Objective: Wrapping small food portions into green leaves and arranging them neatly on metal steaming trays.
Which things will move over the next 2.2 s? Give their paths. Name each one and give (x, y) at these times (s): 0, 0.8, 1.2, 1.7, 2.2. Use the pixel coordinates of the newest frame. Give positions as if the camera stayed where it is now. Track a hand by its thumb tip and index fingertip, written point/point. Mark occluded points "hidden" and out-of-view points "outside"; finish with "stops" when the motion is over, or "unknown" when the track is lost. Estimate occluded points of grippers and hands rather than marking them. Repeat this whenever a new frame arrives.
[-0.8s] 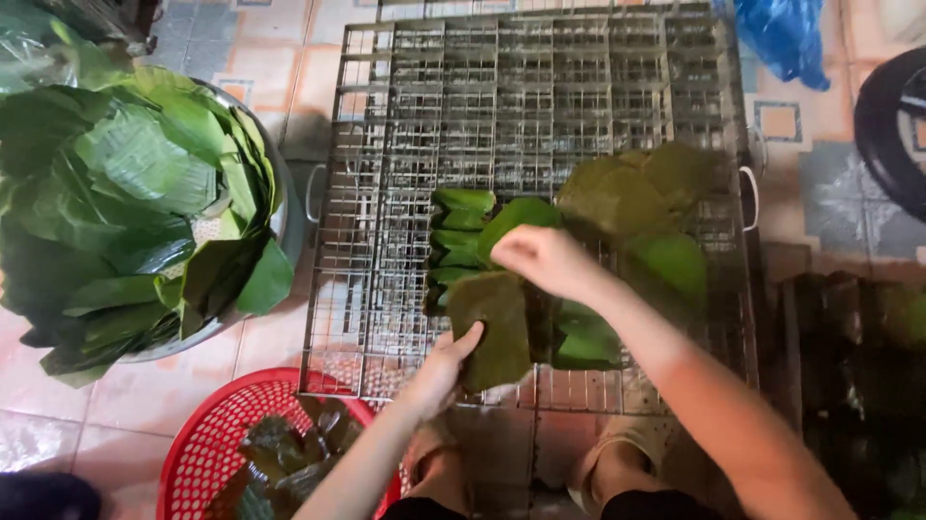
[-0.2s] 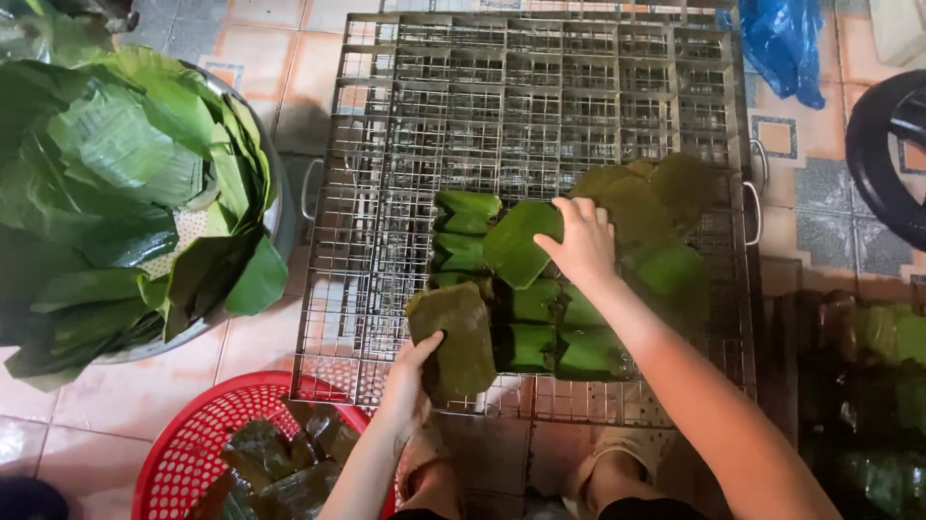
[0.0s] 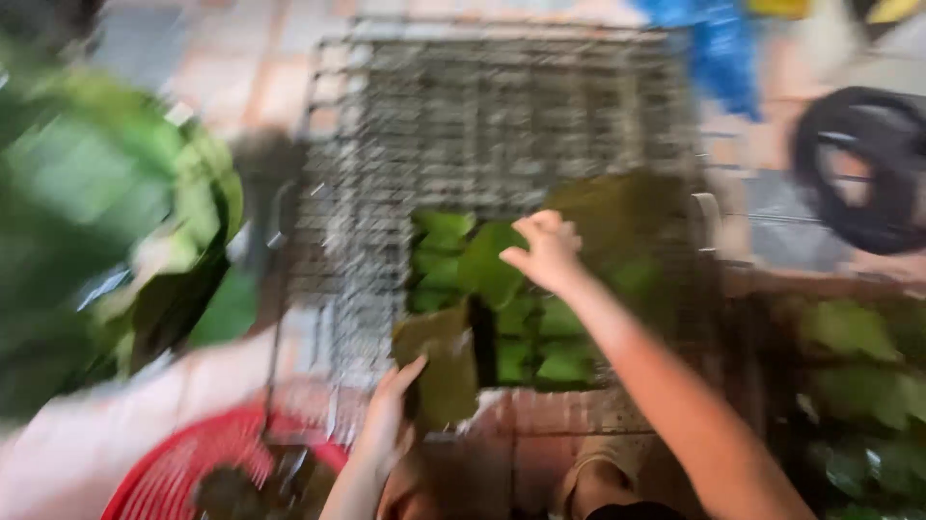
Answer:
olive-brown leaf-wrapped packet: (437, 364) (473, 381) (451, 423) (426, 448) (423, 391)
green banana leaf piece: (492, 261) (504, 308) (444, 349) (431, 384) (479, 425)
light green banana leaf piece: hidden hidden hidden (561, 266) (531, 280)
left hand: (416, 362)/(427, 351) (461, 385)/(438, 339) (408, 369)/(434, 350) (419, 417)/(427, 391) (413, 417)/(419, 375)
right hand: (507, 255)/(517, 226) (518, 293)/(527, 290) (448, 421)/(445, 404) (531, 308)/(544, 282) (501, 379)/(497, 364)

